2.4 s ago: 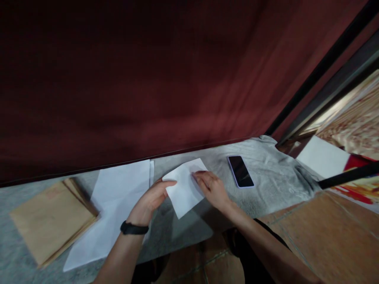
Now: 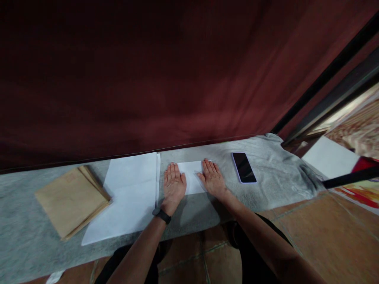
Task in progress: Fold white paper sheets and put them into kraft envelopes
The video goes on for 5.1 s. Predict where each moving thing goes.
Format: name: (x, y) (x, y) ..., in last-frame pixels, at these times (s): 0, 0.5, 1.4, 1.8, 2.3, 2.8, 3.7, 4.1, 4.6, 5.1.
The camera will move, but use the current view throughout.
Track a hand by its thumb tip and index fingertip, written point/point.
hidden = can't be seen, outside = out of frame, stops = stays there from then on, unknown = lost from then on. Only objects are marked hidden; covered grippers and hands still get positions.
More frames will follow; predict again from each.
folded white paper sheet: (190, 177) (193, 177) (194, 179) (193, 178) (192, 177) (193, 178) (195, 186) (195, 184) (196, 181) (195, 176)
left hand: (182, 176)/(175, 165) (186, 181)/(182, 169) (189, 199)/(184, 184) (187, 193)/(181, 181) (177, 167)/(176, 163) (175, 174)/(173, 173) (203, 192)/(203, 184) (191, 220)/(194, 198) (189, 195)/(187, 191) (184, 179)/(181, 184)
right hand: (199, 174)/(203, 162) (197, 187)/(198, 173) (202, 196)/(201, 181) (207, 192)/(208, 178) (200, 198)/(197, 184) (201, 200)/(196, 183) (210, 209)/(197, 196) (211, 202)/(202, 196) (213, 190)/(210, 193) (210, 177)/(209, 179)

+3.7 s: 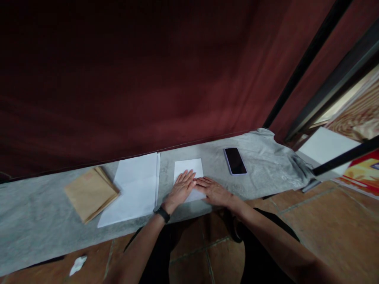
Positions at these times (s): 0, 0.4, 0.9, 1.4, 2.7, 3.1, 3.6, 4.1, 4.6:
folded white paper sheet: (189, 179) (189, 177) (189, 174) (189, 170) stops
left hand: (195, 183)/(196, 177) (184, 207)/(188, 189) (183, 186)/(182, 184) (179, 173)/(177, 178) (178, 178)/(178, 182) (176, 174)/(176, 177) (176, 172)/(174, 175) (176, 173)/(173, 175) (195, 176)/(190, 165)
right hand: (203, 199)/(191, 187) (204, 193)/(196, 188) (204, 182)/(203, 185) (203, 171)/(202, 173) (201, 170)/(203, 173) (200, 167)/(204, 168) (196, 165)/(198, 162) (188, 178)/(186, 168) (192, 181)/(186, 169)

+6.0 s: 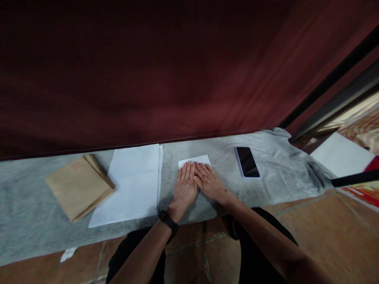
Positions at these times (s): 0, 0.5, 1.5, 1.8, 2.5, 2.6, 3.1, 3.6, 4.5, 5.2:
left hand: (193, 179)/(193, 165) (198, 180)/(193, 167) (206, 184)/(202, 169) (202, 183)/(201, 169) (186, 173)/(181, 162) (184, 172)/(179, 162) (192, 171)/(189, 160) (184, 168)/(178, 160) (188, 166)/(184, 167) (185, 168)/(174, 152)
right hand: (196, 178)/(192, 167) (209, 167)/(209, 159) (211, 169)/(212, 171) (200, 172)/(198, 164) (204, 173)/(206, 161) (207, 171)/(209, 160) (198, 172)/(200, 160) (205, 171)/(207, 159) (193, 183)/(195, 167) (208, 165)/(208, 164)

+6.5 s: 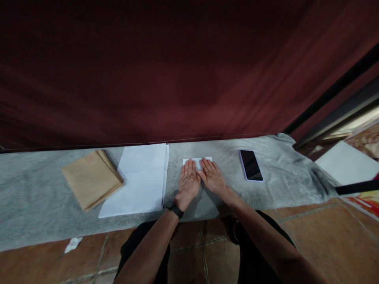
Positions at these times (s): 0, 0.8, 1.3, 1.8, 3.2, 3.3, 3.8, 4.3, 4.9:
left hand: (197, 175)/(194, 162) (201, 177)/(201, 164) (198, 175)/(198, 164) (199, 175)/(197, 164) (199, 190)/(194, 176) (204, 194)/(199, 179) (205, 187)/(203, 174) (199, 176)/(196, 165) (198, 174)/(196, 162)
right hand: (200, 172)/(200, 162) (199, 171)/(198, 161) (200, 173)/(199, 163) (208, 173)/(207, 162) (211, 182)/(210, 170) (211, 181)/(210, 170) (203, 185)/(200, 173) (206, 183)/(202, 174) (198, 173)/(196, 163)

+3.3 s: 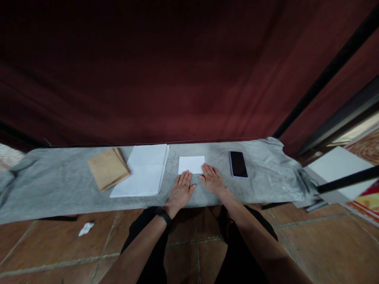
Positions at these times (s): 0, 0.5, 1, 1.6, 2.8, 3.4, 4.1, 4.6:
left hand: (193, 185)/(191, 174) (195, 181)/(195, 170) (192, 171)/(190, 162) (190, 170)/(190, 160) (189, 168)/(186, 160) (190, 170)/(189, 161) (182, 171)/(180, 161) (190, 177)/(192, 166)
right hand: (201, 176)/(202, 167) (193, 178)/(192, 169) (195, 177)/(194, 170) (190, 168)/(190, 161) (203, 166)/(205, 158) (193, 176)/(192, 165) (199, 176)/(200, 164) (195, 174)/(196, 162)

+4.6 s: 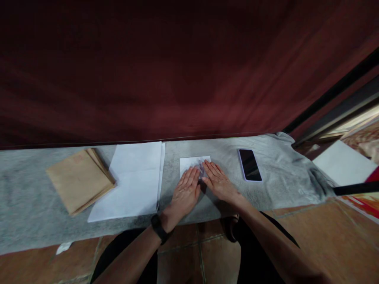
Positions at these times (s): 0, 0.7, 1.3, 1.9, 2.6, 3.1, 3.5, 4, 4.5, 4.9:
left hand: (196, 186)/(198, 171) (207, 196)/(203, 184) (207, 195)/(204, 181) (197, 181)/(191, 168) (186, 171)/(181, 159) (196, 186)/(195, 171) (191, 183)/(186, 169) (194, 182)/(193, 168) (197, 181)/(196, 170) (194, 177)/(199, 173)
right hand: (203, 180)/(202, 166) (186, 173)/(182, 166) (192, 171)/(189, 162) (204, 172)/(205, 160) (210, 172)/(210, 160) (200, 186)/(200, 170) (207, 185)/(208, 169) (203, 184)/(202, 169) (206, 172)/(207, 161) (214, 160)/(210, 156)

